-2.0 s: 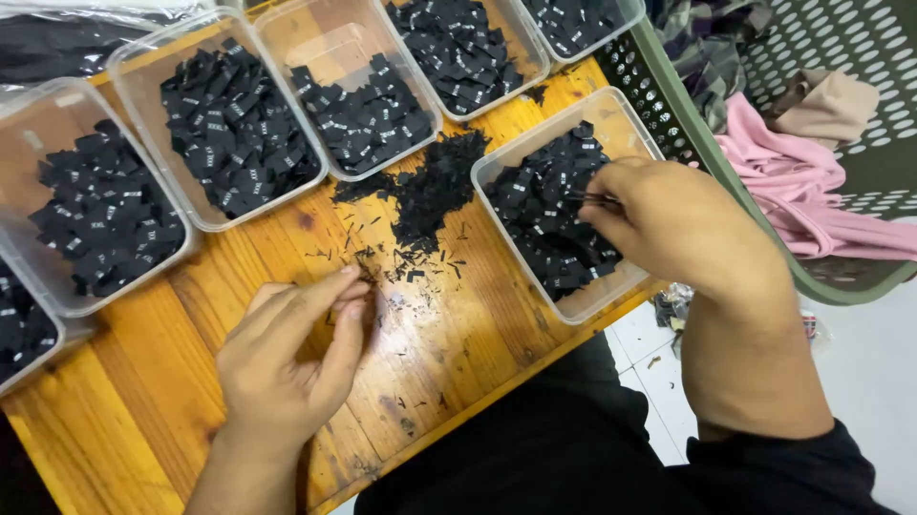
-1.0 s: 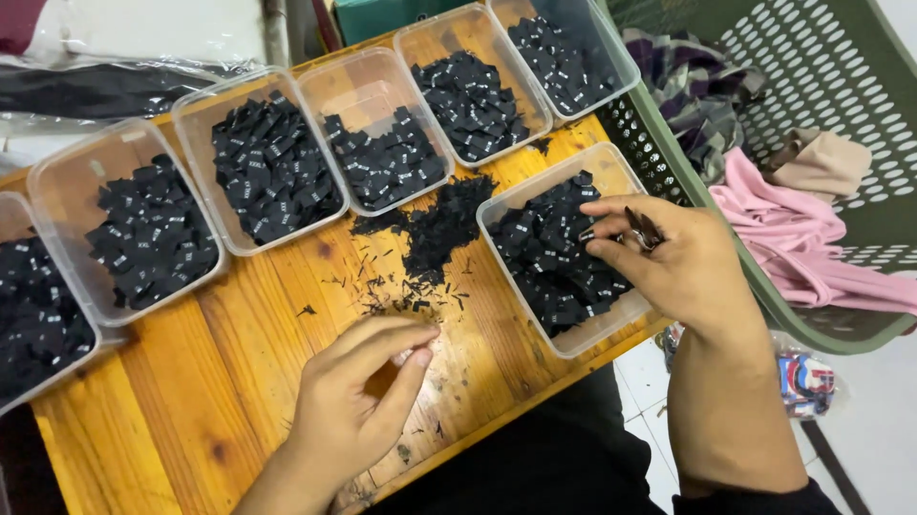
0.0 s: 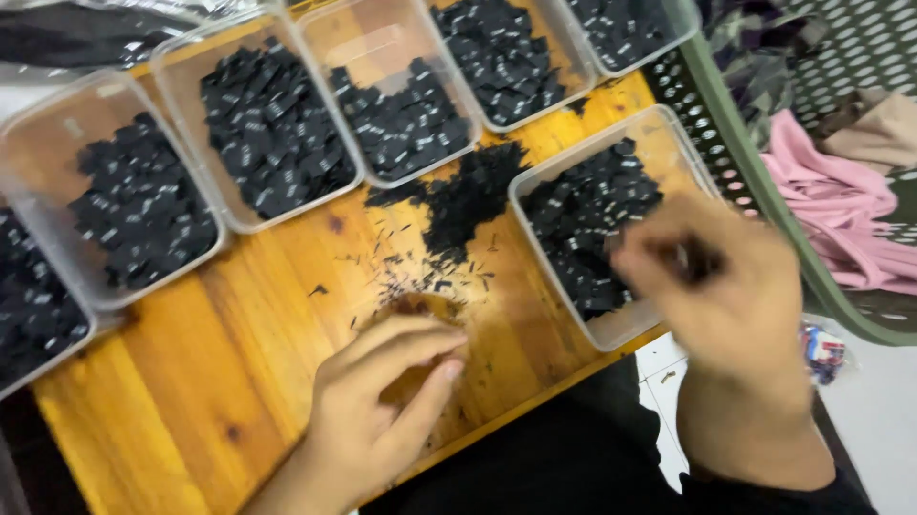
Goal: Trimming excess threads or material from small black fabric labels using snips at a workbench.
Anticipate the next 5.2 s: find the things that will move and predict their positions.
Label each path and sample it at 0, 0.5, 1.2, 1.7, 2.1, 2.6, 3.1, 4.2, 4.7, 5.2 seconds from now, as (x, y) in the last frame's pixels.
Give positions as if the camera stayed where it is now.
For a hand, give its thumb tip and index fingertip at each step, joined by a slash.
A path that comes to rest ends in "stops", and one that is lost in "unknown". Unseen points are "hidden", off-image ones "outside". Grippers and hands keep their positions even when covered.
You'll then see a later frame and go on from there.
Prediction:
black metal thread snips: (691, 259) (487, 319) (431, 317) (457, 326) stops
small black fabric label: (615, 246) (409, 322) (365, 317) (372, 328) (365, 335) (371, 335) (369, 338) (378, 336) stops
left hand: (457, 361)/(469, 336) (403, 351)/(394, 324) (367, 325)/(372, 307) (373, 336)/(375, 328) (371, 337)/(369, 331) (377, 339)/(374, 330) (376, 340)/(374, 334) (379, 342)/(378, 338) stops
right hand: (621, 249)/(628, 261) (428, 327)/(431, 325) (436, 342)/(413, 290) (446, 339)/(448, 303) (437, 346)/(438, 311) (436, 347)/(437, 314) (436, 347)/(440, 313) (448, 346)/(449, 312) (441, 349)/(442, 316) (437, 348)/(440, 319)

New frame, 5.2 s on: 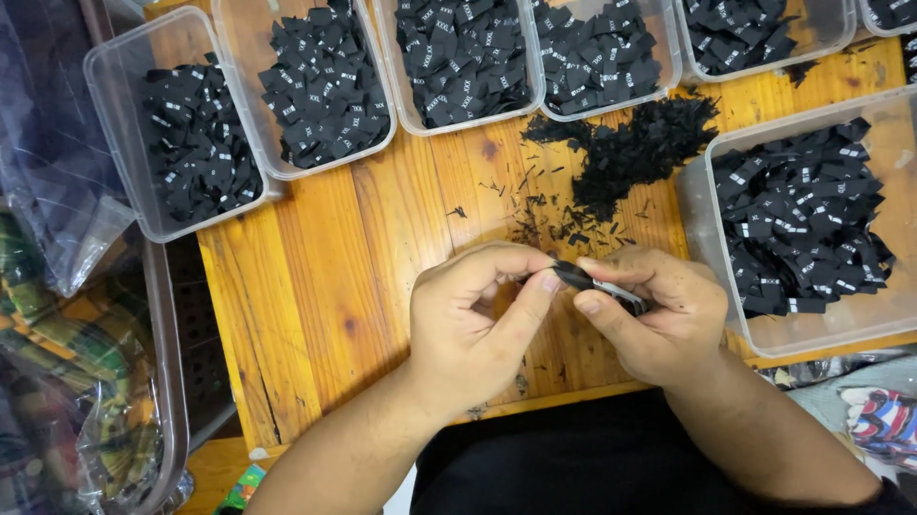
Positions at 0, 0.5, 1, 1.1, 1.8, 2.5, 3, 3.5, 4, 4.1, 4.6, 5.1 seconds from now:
black metal thread snips: (603, 286) (602, 284) (604, 287) (605, 287) (605, 292) (618, 269) (619, 264) (633, 266) (639, 266) (640, 268) (638, 258) (639, 280)
small black fabric label: (549, 267) (547, 266) (549, 269) (550, 269) (552, 283) (555, 267) (536, 257) (547, 267) (567, 272) stops
left hand: (552, 275)/(551, 265) (553, 276)/(552, 269) (555, 276)/(557, 268) (557, 277)/(559, 270) (563, 286)/(565, 282) (552, 271)/(559, 261) (539, 264)/(541, 230) (550, 266)/(550, 251) (564, 280)/(553, 270) (569, 282)/(563, 272) (543, 264)/(551, 245) (551, 269)/(545, 239)
right hand: (581, 298)/(590, 270) (581, 293)/(591, 268) (581, 297)/(592, 265) (580, 297)/(590, 267) (579, 305)/(588, 270) (609, 278)/(614, 247) (600, 274)/(608, 233) (567, 285)/(575, 262) (578, 279)/(579, 265) (581, 276)/(581, 268) (581, 267)/(582, 257) (585, 272)/(589, 271)

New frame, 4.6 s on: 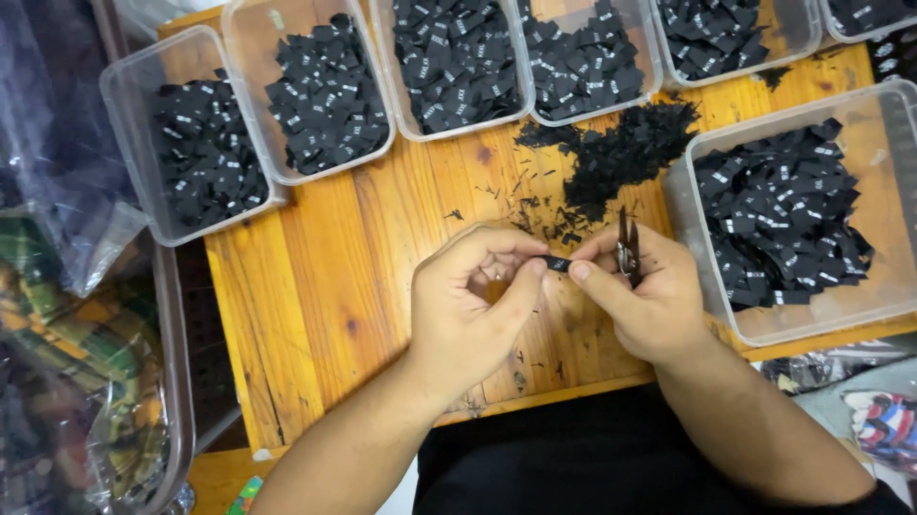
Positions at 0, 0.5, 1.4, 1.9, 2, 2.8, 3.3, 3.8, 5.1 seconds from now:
black metal thread snips: (628, 252) (628, 272) outside (875, 161) (873, 166) (860, 217) (733, 284) (669, 273) (645, 273)
small black fabric label: hidden hidden hidden hidden hidden hidden (657, 278) (601, 272) (615, 275)
small black fabric label: hidden hidden hidden hidden hidden hidden (651, 290) (573, 282) (588, 302)
left hand: (535, 255)/(541, 237) (543, 260)/(536, 232) (509, 247)/(516, 273) (555, 278)/(547, 232) (555, 277)/(550, 232) (572, 291)/(583, 259) (603, 311)/(617, 276) (573, 301)/(572, 274) (584, 322)/(579, 299)
right hand: (573, 262)/(574, 252) (577, 266)/(581, 266) outside (876, 189)/(897, 206) (867, 199)/(864, 200) (802, 237)/(808, 245) (675, 300)/(685, 305) (610, 289)/(617, 292) (619, 292)/(597, 308)

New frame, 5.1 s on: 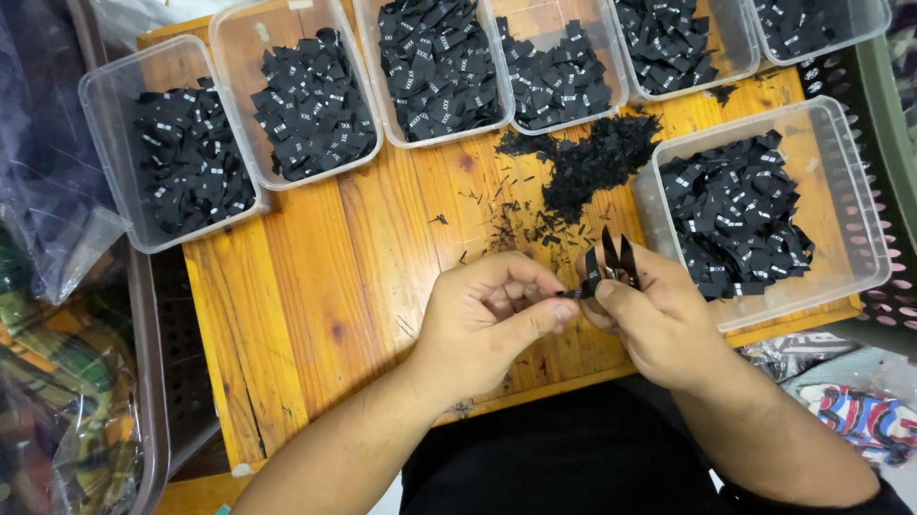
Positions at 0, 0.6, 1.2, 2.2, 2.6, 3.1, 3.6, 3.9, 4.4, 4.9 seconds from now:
black metal thread snips: (619, 266) (625, 280) (591, 274) (609, 258) (622, 250) (623, 246) (624, 247) (624, 247) (605, 260) (595, 260)
small black fabric label: (592, 269) (589, 262) (545, 253) (551, 269) (555, 261) (556, 259) (555, 260) (551, 263) (547, 278) (529, 272)
small black fabric label: (569, 293) (575, 269) hidden hidden (543, 271) (544, 270) (538, 269) (524, 266) (491, 276) (483, 272)
left hand: (567, 310)/(561, 290) (564, 297)/(565, 263) (535, 267)/(535, 246) (544, 271)/(547, 276) (536, 269)/(554, 253) (533, 274)/(549, 251) (521, 276)/(544, 250) (515, 270)/(534, 245) (534, 283)/(543, 245) (525, 256)/(530, 239)
right hand: (596, 285)/(577, 300) (596, 285)/(598, 287) (549, 271)/(552, 269) (562, 260)/(556, 247) (574, 247)/(570, 245) (575, 244)/(569, 240) (574, 245)/(567, 241) (572, 245)/(568, 241) (554, 263)/(555, 258) (533, 274)/(536, 256)

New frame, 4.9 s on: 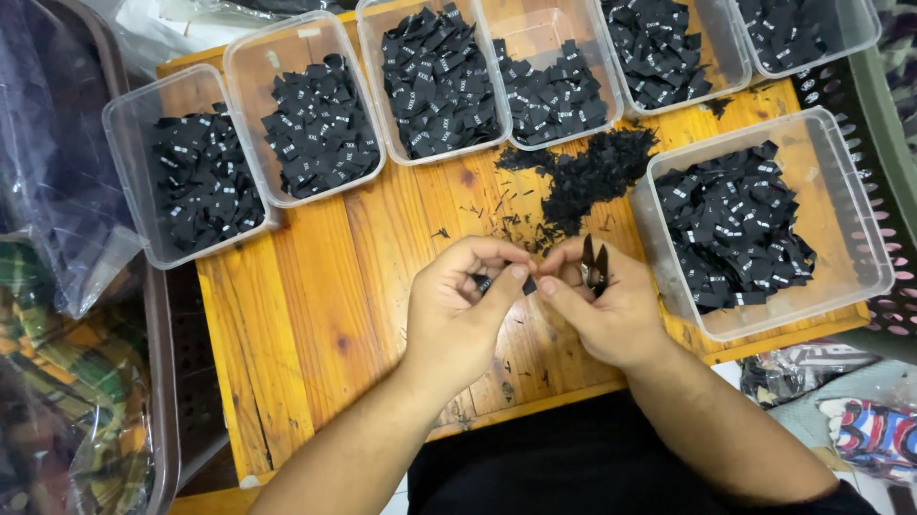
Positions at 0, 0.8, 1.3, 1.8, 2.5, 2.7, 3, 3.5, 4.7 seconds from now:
black metal thread snips: (593, 270) (607, 268) (583, 276) (562, 282) (560, 283) (559, 285) (559, 287) (556, 272) (620, 100)
large clear plastic tub of black labels: (767, 223) (767, 223) (767, 223) (767, 223) (767, 223) (767, 223) (767, 223) (767, 223) (771, 190)
left hand: (522, 267)/(527, 251) (535, 276)/(543, 257) (532, 269)/(539, 263) (531, 269)/(535, 268) (532, 275)/(536, 275) (529, 276)/(533, 278) (527, 278)/(532, 278) (531, 277)/(536, 268) (478, 276)/(498, 218)
right hand: (532, 285)/(534, 267) (552, 272)/(553, 265) (604, 263)/(546, 266) (556, 281)/(532, 276) (559, 281)/(536, 292) (554, 277)/(539, 295) (552, 278)/(543, 299) (575, 265)/(547, 289) (602, 113)/(613, 70)

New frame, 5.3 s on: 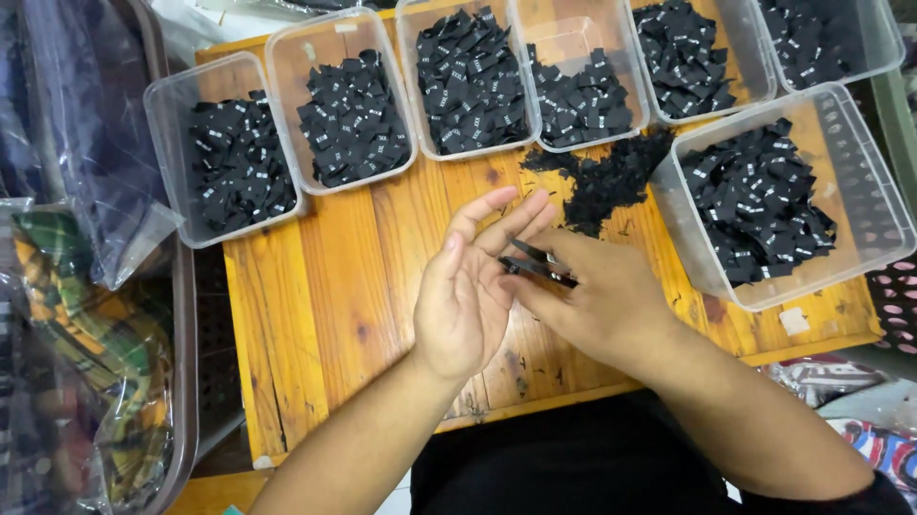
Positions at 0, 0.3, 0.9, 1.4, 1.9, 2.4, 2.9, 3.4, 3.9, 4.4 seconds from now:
black metal thread snips: (545, 266) (579, 244) (583, 233) (598, 228) (590, 230) (599, 231) (590, 226) (543, 260) (540, 268) (539, 267)
small black fabric label: (510, 266) (527, 248) (540, 242) (537, 235) (536, 255) (547, 250) (540, 245) (523, 252) (527, 259) (526, 260)
left hand: (457, 233)/(512, 194) (513, 264)/(536, 215) (539, 257)/(525, 221) (537, 242)/(532, 223) (534, 249)/(555, 237) (558, 252)/(550, 226) (537, 247)/(539, 236) (523, 252)/(529, 246) (525, 260)/(529, 252) (526, 264)/(529, 255)
right hand: (509, 286)/(513, 242) (537, 255)/(537, 255) (541, 233)/(534, 215) (542, 252)/(545, 226) (543, 240)/(542, 231) (553, 251)/(552, 240) (552, 240)/(546, 229) (558, 275)/(540, 295) (552, 273)/(537, 286) (553, 277)/(541, 293)

